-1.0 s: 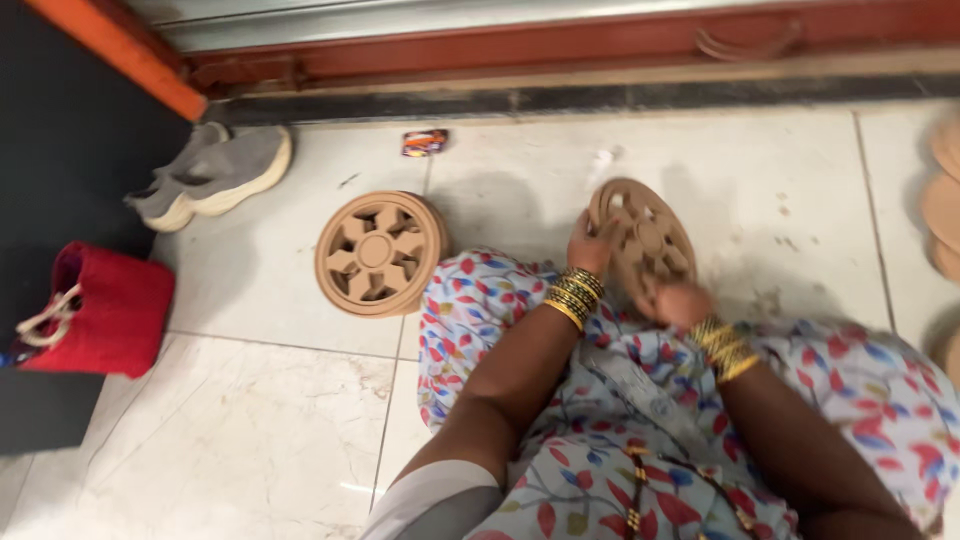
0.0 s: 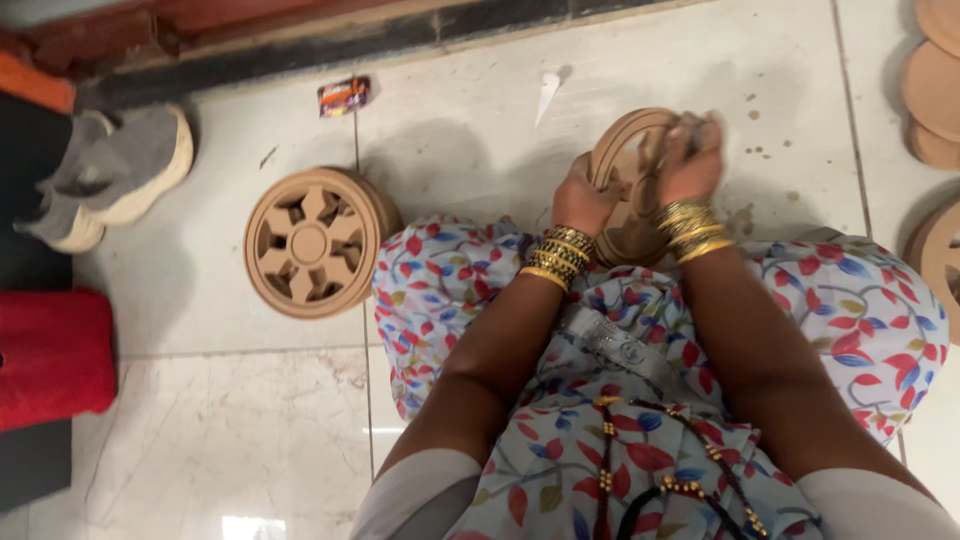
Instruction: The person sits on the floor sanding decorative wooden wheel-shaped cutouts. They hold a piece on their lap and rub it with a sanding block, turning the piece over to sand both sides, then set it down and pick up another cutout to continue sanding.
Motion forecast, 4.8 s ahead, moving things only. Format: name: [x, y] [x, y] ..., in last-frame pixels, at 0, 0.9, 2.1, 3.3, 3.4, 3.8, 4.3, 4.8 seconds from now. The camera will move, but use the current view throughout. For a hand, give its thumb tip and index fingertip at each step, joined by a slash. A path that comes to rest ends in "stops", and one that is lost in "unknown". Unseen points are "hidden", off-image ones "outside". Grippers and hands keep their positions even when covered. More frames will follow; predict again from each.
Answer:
wooden wheel-shaped cutout: [638, 186] [646, 185] [631, 197] [644, 196] [641, 196] [651, 200] stops
small brown sanding block: [693, 135] [614, 140] [846, 203] [670, 92] hidden hidden hidden hidden
left hand: [619, 175]/[601, 160] [615, 188]/[592, 164] [600, 190]/[577, 171] [619, 189]/[600, 172] [617, 188]/[598, 168] [617, 200]/[603, 175] [612, 203]/[612, 183] [609, 200]/[610, 177]
right hand: [677, 129]/[706, 108] [641, 143]/[645, 127] [755, 136]/[792, 103] [677, 95]/[667, 87] [672, 91]/[658, 92] [698, 125]/[684, 136] [632, 144]/[632, 149] [618, 149]/[612, 147]

